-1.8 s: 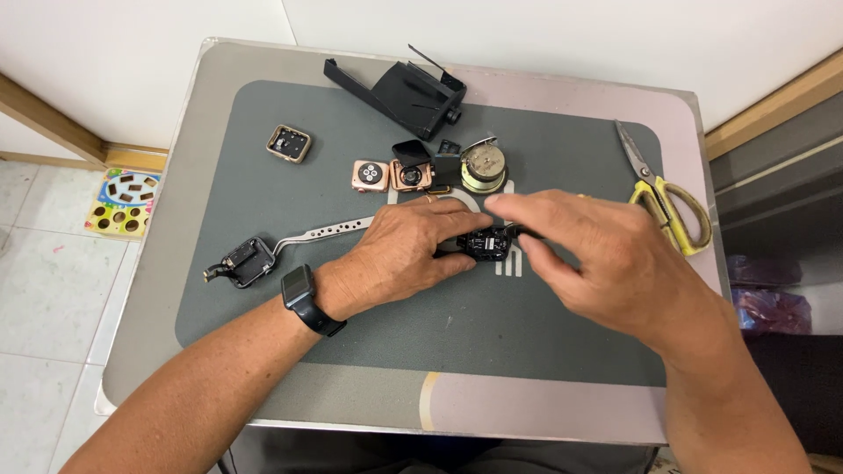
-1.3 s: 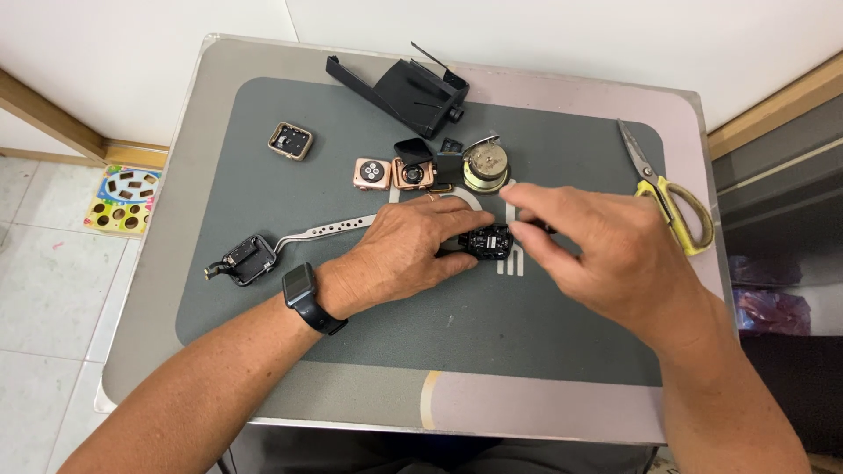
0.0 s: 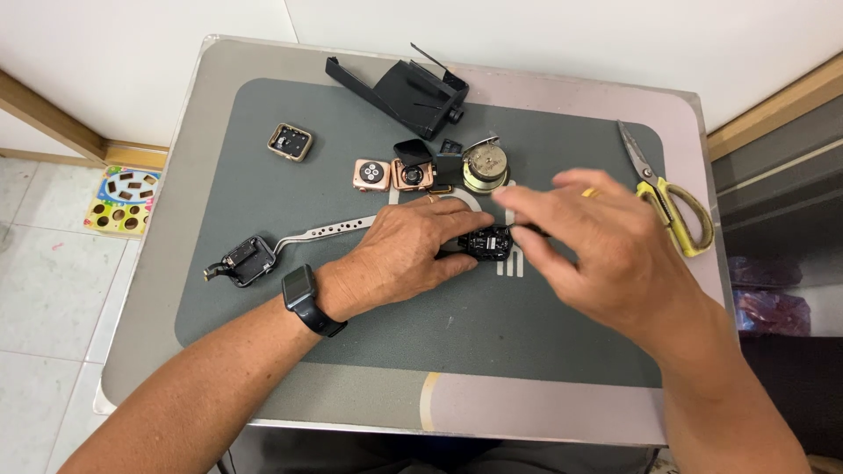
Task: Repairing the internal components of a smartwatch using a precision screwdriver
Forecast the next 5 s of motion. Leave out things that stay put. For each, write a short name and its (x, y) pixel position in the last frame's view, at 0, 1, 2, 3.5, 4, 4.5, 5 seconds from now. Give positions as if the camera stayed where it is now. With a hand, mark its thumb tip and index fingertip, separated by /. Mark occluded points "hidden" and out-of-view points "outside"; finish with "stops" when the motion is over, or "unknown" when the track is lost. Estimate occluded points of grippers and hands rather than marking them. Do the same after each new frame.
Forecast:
right hand: (520, 220)/(503, 198) (543, 215)/(513, 197) (532, 208)/(521, 200) (535, 217)/(508, 192) (539, 209)/(511, 185) (520, 216)/(508, 194) (536, 213)/(508, 185)

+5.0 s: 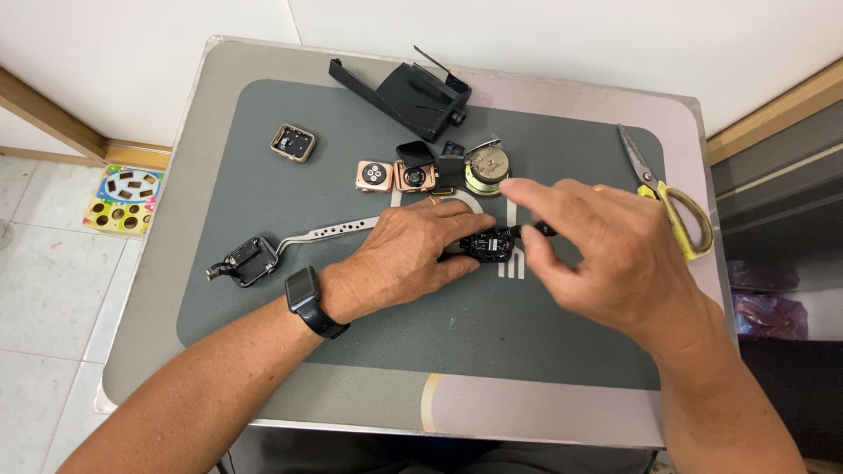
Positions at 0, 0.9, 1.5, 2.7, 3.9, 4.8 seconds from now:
right hand: (538, 216)/(511, 188) (525, 217)/(507, 198) (555, 221)/(519, 178) (535, 216)/(526, 186) (527, 213)/(536, 186) (528, 218)/(521, 199)

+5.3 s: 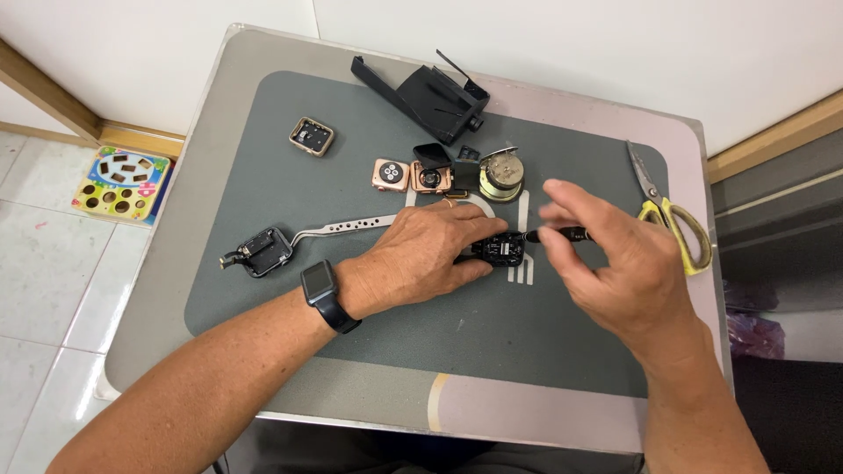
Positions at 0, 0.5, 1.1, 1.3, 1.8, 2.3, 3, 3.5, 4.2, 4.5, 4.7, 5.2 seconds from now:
black precision screwdriver: (570, 234) (553, 242) (576, 236) (568, 236) (572, 239) (564, 240) (563, 241) (573, 239) (575, 240) (568, 240) stops
right hand: (549, 225)/(552, 188) (540, 236)/(528, 205) (549, 216)/(561, 192) (560, 224)/(548, 192) (555, 218)/(550, 206) (563, 232)/(543, 200) (559, 232)/(540, 206) (551, 216)/(553, 211) (555, 217)/(553, 214) (552, 220)/(546, 208) stops

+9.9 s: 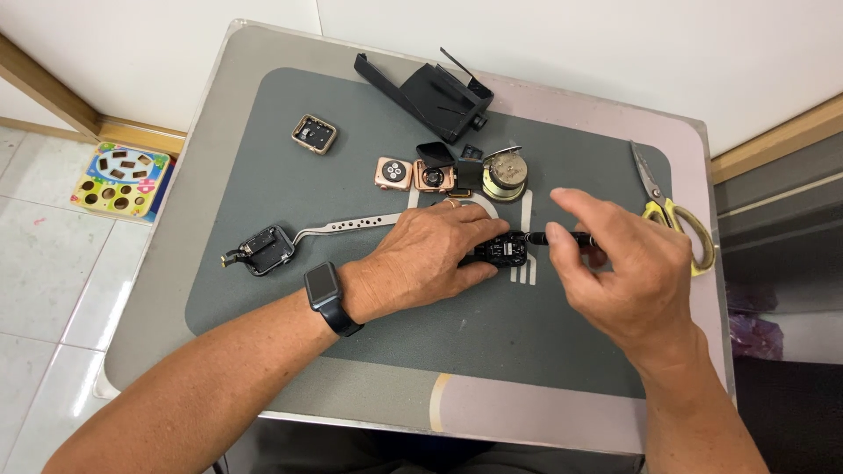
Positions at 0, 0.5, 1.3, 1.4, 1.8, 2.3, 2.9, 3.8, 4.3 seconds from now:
right hand: (561, 218)/(557, 200) (570, 232)/(557, 195) (551, 229)/(551, 196) (566, 229)/(546, 200) (557, 222)/(548, 201) (553, 235)/(549, 193) (549, 221)/(556, 192) (548, 223)/(559, 192) (561, 222)/(556, 198)

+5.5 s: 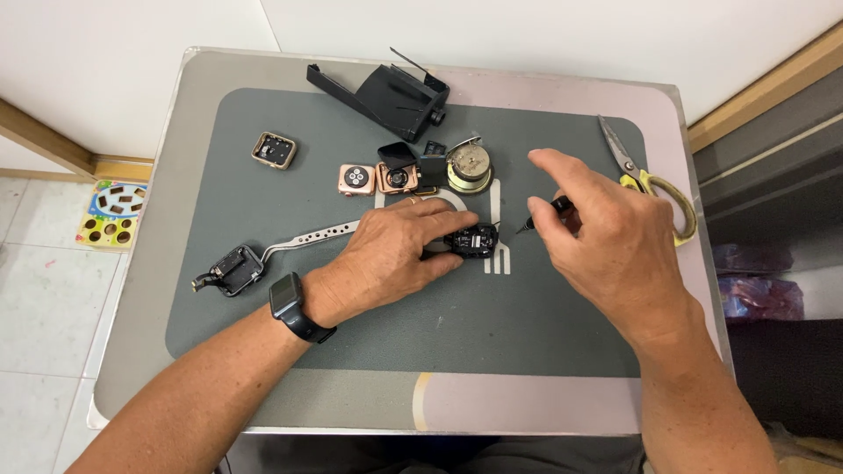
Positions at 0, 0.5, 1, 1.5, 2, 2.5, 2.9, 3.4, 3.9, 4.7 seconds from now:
black precision screwdriver: (556, 208) (556, 207) (561, 192) (567, 147) (545, 149) (552, 151) (544, 169) (536, 180) (533, 186) (585, 214)
open black smartwatch body: (474, 241) (471, 251) (482, 245) (499, 275) (490, 270) stops
left hand: (457, 260)/(476, 215) (457, 272)/(473, 229) (476, 269)/(478, 226) (494, 298)/(500, 258) (486, 294)/(493, 253) (494, 297)/(491, 244) (462, 222)/(461, 191) (451, 213)/(455, 207) (451, 214)/(455, 212) (481, 285)/(467, 218)
right hand: (545, 196)/(537, 156) (546, 192)/(535, 157) (548, 172)/(555, 143) (558, 130)/(579, 86) (532, 135)/(547, 96) (545, 134)/(567, 88) (540, 146)/(565, 101) (534, 158)/(554, 113) (533, 162)/(551, 119) (566, 198)/(586, 154)

